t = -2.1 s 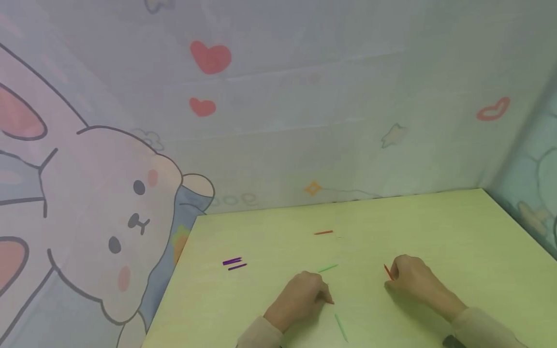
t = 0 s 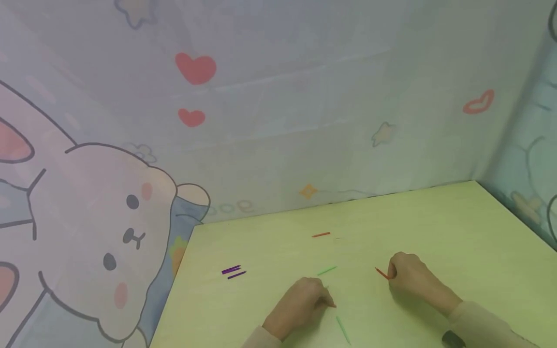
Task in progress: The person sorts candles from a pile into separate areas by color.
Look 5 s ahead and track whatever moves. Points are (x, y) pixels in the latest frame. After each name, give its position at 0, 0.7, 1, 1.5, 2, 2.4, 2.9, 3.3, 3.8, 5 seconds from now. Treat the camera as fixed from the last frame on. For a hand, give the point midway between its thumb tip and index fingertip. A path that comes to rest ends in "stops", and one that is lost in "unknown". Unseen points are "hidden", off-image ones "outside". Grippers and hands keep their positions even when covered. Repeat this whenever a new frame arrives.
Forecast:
red candle: (331, 305) (327, 292) (324, 286) (318, 274) (318, 272) (313, 265) (309, 260) (308, 255) (308, 251) (311, 250)
left hand: (326, 296) (322, 285) (321, 281) (317, 269) (316, 267) (312, 259) (309, 255) (308, 251) (308, 248) (311, 246)

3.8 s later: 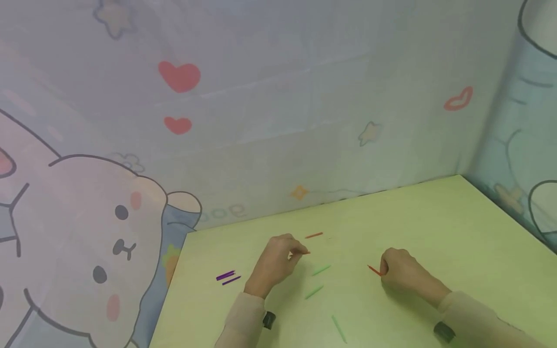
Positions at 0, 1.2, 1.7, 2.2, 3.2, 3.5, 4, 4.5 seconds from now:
left hand: (301, 249) (304, 246) (305, 245) (304, 245) (307, 245) (307, 243) stops

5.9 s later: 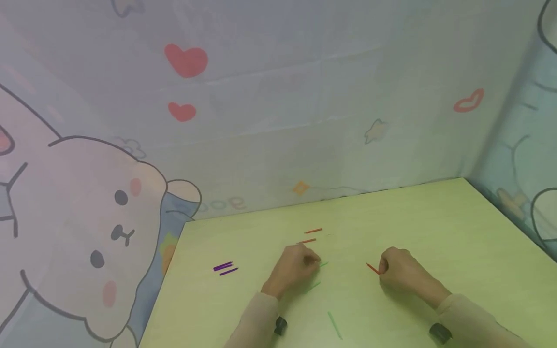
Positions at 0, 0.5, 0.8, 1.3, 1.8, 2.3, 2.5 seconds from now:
red candle: (373, 269) (373, 269) (374, 268) (372, 235) (362, 221) (353, 208) hidden
right hand: (376, 269) (375, 268) (375, 268) (370, 240) (363, 224) (354, 213) unknown

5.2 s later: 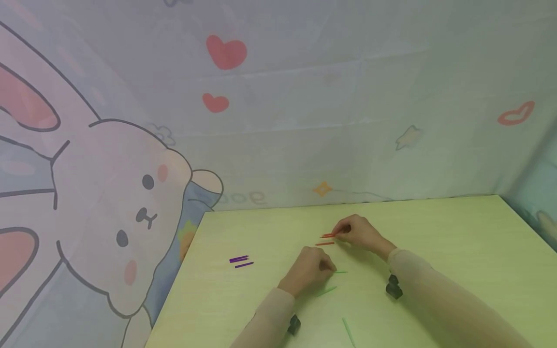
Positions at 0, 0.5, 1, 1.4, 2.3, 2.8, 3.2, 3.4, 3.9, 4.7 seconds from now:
right hand: (329, 233) (328, 234) (327, 235) (327, 231) (340, 229) (351, 263) (350, 310) (351, 322) (352, 326) (346, 324)

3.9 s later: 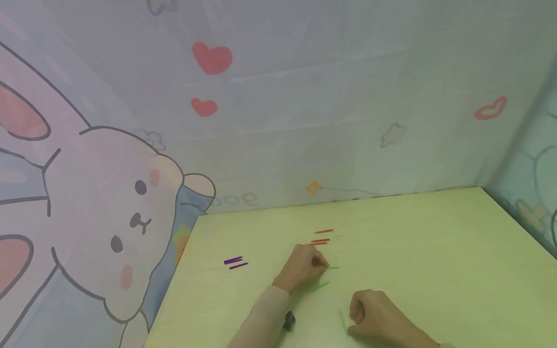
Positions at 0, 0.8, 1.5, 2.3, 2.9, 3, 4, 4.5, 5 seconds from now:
green candle: (332, 268) (332, 267) (331, 268) (344, 250) (353, 242) (354, 241) (369, 238) (376, 237) (385, 237)
left hand: (320, 262) (321, 261) (321, 260) (334, 243) (342, 236) (343, 236) (358, 232) (364, 231) (372, 231)
right hand: (347, 315) (341, 314) (353, 314) (359, 312) (353, 311) stops

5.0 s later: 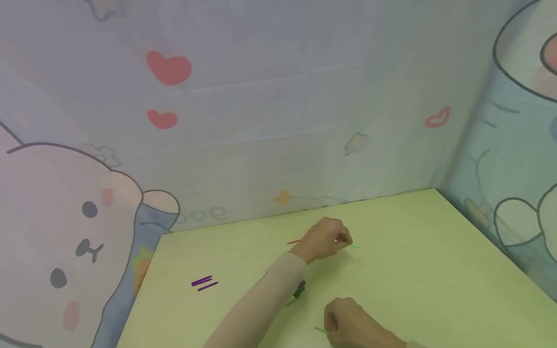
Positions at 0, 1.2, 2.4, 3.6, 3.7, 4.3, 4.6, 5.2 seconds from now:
green candle: (354, 246) (365, 249) (375, 254) (374, 259) stops
left hand: (342, 240) (354, 242) (364, 244) (362, 240) (358, 238) (314, 236) (298, 245) (290, 281)

